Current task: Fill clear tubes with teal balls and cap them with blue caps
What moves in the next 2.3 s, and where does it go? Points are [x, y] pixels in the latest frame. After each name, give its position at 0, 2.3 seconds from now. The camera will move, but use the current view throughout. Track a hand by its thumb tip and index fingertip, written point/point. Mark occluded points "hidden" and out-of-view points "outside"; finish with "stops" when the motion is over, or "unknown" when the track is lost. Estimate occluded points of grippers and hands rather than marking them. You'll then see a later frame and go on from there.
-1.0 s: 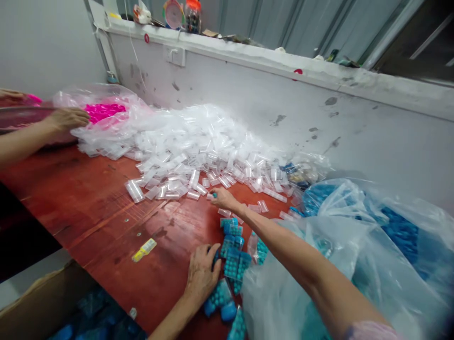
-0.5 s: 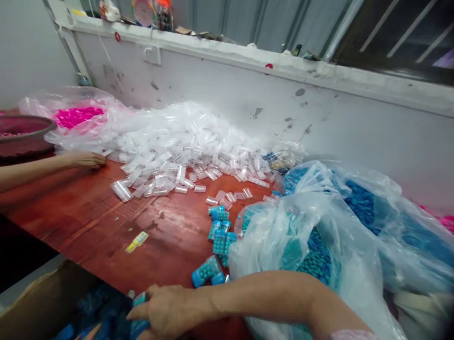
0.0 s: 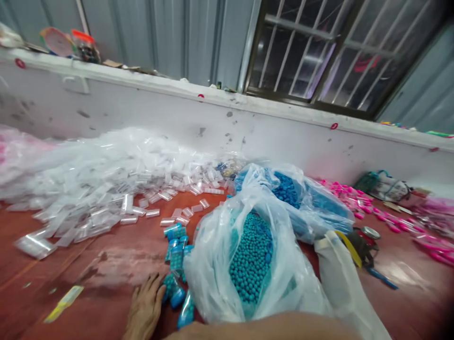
left hand: [160, 286]/[164, 277] [175, 181]/[164, 183]
right hand: outside [222, 180]/[222, 183]

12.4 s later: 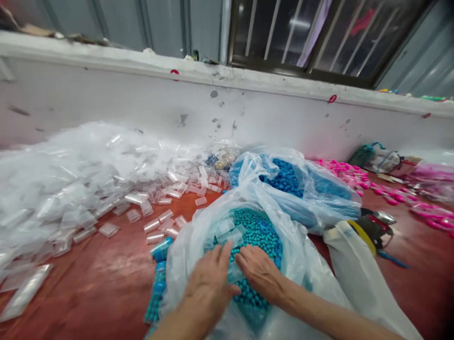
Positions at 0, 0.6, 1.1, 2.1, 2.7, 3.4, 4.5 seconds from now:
bunch of empty clear tubes: [227, 234] [232, 236] [227, 227] [228, 230] [221, 231] [226, 239] [232, 246]
right hand: [244, 262]/[240, 266] [245, 242]/[242, 234] [234, 248]/[227, 243] [246, 265]/[241, 264] [227, 231]/[222, 228] [240, 234]/[233, 233] [234, 230]/[233, 232]

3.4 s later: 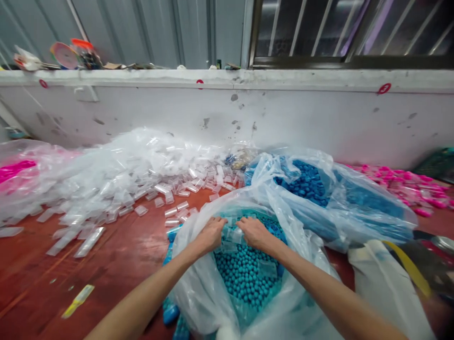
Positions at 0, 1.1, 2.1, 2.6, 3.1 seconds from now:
bunch of empty clear tubes: [230, 234] [234, 240] [236, 230] [234, 222] [231, 224]
left hand: [216, 232]/[226, 225] [230, 241]/[228, 239] [233, 235]/[232, 233] [224, 227]/[218, 217] [247, 257]/[248, 246]
right hand: [244, 232]/[238, 230] [237, 226]/[237, 229] [239, 228]/[238, 231] [249, 226]/[246, 214] [257, 259]/[254, 257]

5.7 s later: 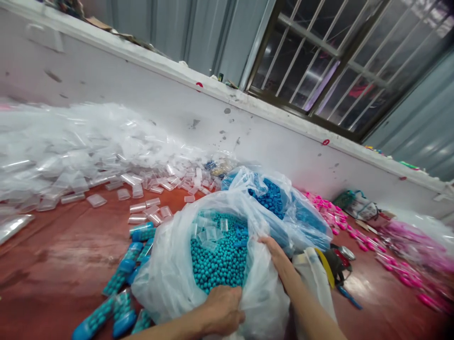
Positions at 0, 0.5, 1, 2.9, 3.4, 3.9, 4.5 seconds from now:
plastic bag of teal balls: [216, 260] [221, 262] [213, 251] [208, 248] stops
handful of blue caps: hidden hidden hidden [267, 195] [282, 195] [255, 197] [260, 240]
left hand: [240, 319]/[239, 308] [250, 321]/[245, 305] [245, 304]/[246, 309] [266, 187]/[263, 191] unknown
right hand: [258, 239]/[255, 241] [282, 250]/[280, 241] [242, 250]/[237, 242] [271, 189]/[268, 191] [287, 188]/[282, 189] [263, 193]/[259, 193] [266, 234]/[259, 220]

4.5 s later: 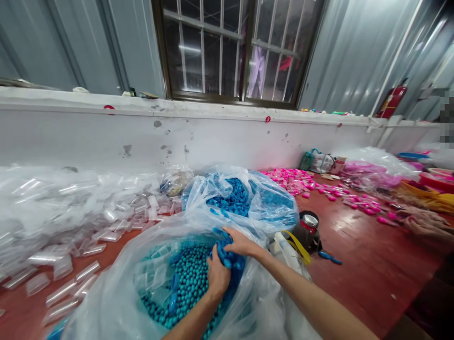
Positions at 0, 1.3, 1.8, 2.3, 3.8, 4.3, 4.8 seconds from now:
handful of blue caps: [227, 253] [221, 263] stops
plastic bag of blue caps: [240, 200] [240, 200] [245, 204] [236, 201] [233, 209] stops
clear tube: hidden hidden hidden hidden [142, 329] [153, 321] [163, 314]
blue cap: hidden hidden hidden hidden [175, 277] [201, 288] [195, 282]
right hand: [227, 247]/[219, 233] [235, 207]/[237, 202] [229, 205]/[231, 199] unknown

